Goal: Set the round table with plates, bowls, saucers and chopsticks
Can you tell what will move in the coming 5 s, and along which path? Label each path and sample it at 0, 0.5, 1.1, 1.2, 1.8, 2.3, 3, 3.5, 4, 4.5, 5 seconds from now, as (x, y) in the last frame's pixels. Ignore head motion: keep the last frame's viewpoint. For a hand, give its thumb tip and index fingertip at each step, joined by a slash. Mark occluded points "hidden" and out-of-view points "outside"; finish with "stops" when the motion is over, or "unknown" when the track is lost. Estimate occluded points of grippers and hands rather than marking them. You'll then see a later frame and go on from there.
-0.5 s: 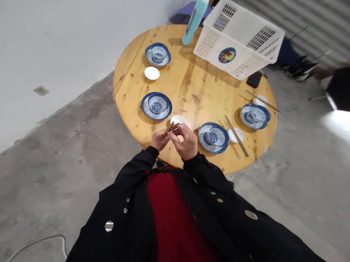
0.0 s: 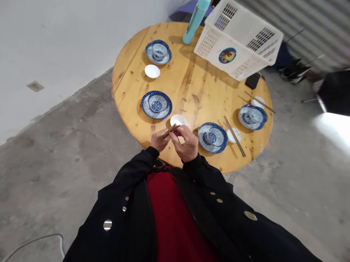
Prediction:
pair of brown wooden chopsticks: (171, 130) (170, 132) (169, 130) (169, 130) (169, 128) (168, 127) (173, 128) (169, 134) (172, 131) (168, 136) (185, 120)
pair of brown wooden chopsticks: (168, 132) (167, 133) (167, 132) (167, 131) (166, 129) (166, 127) (171, 127) (167, 132) (147, 116) (138, 121) (162, 135)
right hand: (172, 134)/(170, 132) (172, 136)/(167, 134) (173, 131)/(164, 120) (174, 130)/(165, 119) (177, 127)/(177, 128) (173, 124)/(169, 125) (178, 117)/(180, 120) (178, 117)/(180, 118) (187, 121)/(184, 127) (179, 124)/(179, 130) (194, 105)/(195, 110)

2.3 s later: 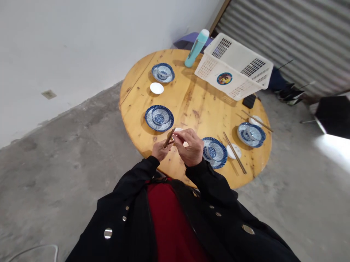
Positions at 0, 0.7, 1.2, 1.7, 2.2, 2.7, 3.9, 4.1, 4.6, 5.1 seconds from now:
pair of brown wooden chopsticks: (170, 138) (176, 140) (171, 145) (174, 143) (170, 147) (187, 132) (180, 131) (180, 131) (180, 132) (178, 134)
pair of brown wooden chopsticks: (168, 138) (173, 138) (169, 143) (152, 127) (143, 131) (165, 146) (171, 139) (171, 140) (173, 139) (169, 138)
left hand: (170, 144)/(173, 144) (177, 147)/(174, 151) (169, 144)/(173, 151) (154, 132)/(155, 137) (148, 134)/(150, 139) (170, 148)/(168, 155) (177, 143)/(175, 147) stops
right hand: (175, 136)/(171, 136) (180, 129)/(182, 132) (180, 130)/(182, 131) (188, 134)/(185, 139) (181, 136)/(181, 142) (195, 120)/(197, 124) (183, 120)/(185, 121) (184, 120)/(185, 121) (183, 120)/(185, 121) (191, 118)/(191, 120)

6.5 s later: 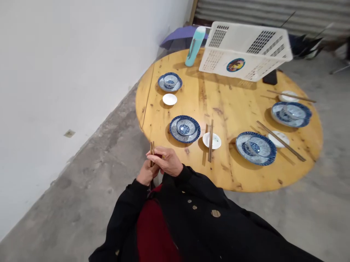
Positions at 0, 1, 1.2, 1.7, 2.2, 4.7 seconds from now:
pair of brown wooden chopsticks: (152, 155) (157, 102) (160, 101) (171, 90) stops
left hand: (164, 160)/(163, 168) (155, 108)/(157, 111) (158, 111)/(159, 115) (157, 94)/(157, 102) (160, 92)/(158, 97) (154, 89)/(153, 95)
right hand: (150, 155)/(149, 159) (158, 98)/(155, 100) (164, 94)/(160, 98) (178, 84)/(177, 91) (181, 91)/(180, 92) (183, 90)/(180, 95)

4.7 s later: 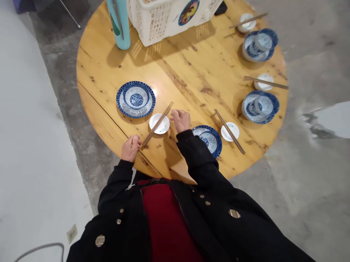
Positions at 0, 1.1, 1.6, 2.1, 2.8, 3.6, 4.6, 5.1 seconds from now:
pair of brown wooden chopsticks: (230, 132) (230, 132) (230, 132) (230, 132) (230, 126) (230, 124) (231, 128) (231, 128)
pair of brown wooden chopsticks: (157, 124) (157, 124) (157, 124) (157, 124) (157, 124) (157, 124) (157, 124) (162, 113)
left hand: (138, 136)/(140, 140) (151, 171)/(149, 167) (180, 190)/(174, 184) (179, 163)/(174, 159) (175, 160)/(172, 158) (178, 155)/(175, 154) (147, 145)/(143, 139) (151, 130)/(145, 122)
right hand: (172, 109)/(169, 114) (223, 188)/(215, 184) (247, 195)/(235, 190) (255, 158)/(252, 152) (235, 141)/(237, 137) (238, 141)/(234, 139) (254, 172)/(247, 166) (242, 177)/(234, 172)

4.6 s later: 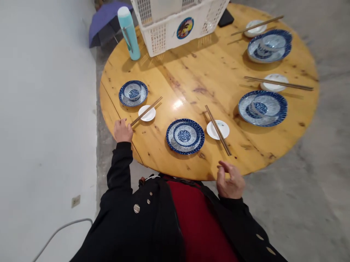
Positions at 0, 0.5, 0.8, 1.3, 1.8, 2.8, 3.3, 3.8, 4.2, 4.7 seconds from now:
pair of brown wooden chopsticks: (218, 130) (218, 130) (218, 130) (218, 130) (218, 124) (289, 83) (296, 76) hidden hidden hidden
pair of brown wooden chopsticks: (146, 112) (148, 104) (169, 110) (217, 122) (232, 124) (316, 77) (335, 63) hidden hidden hidden
pair of brown wooden chopsticks: (279, 83) (279, 83) (279, 83) (279, 83) (279, 83) (279, 83) (276, 74) (309, 57) outside outside
left hand: (128, 125)/(128, 121) (140, 117)/(137, 111) unknown
right hand: (222, 168)/(218, 162) (211, 172)/(207, 167) (215, 174)/(210, 168) (281, 200)/(268, 192) (330, 211)/(306, 200) outside/(346, 122) (301, 81)/(294, 81) (334, 81)/(311, 80) outside outside

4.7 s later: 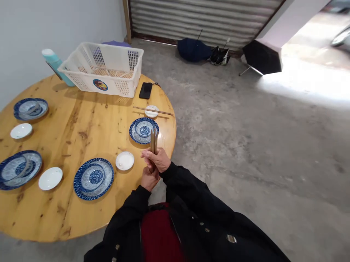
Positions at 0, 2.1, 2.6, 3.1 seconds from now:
pair of brown wooden chopsticks: (154, 146) (176, 118) (173, 120) (197, 84)
pair of brown wooden chopsticks: (153, 111) (175, 124) (172, 128) (191, 92)
right hand: (143, 150)/(144, 157) (165, 122)/(165, 125) (162, 120)/(163, 126) (196, 71)/(195, 80)

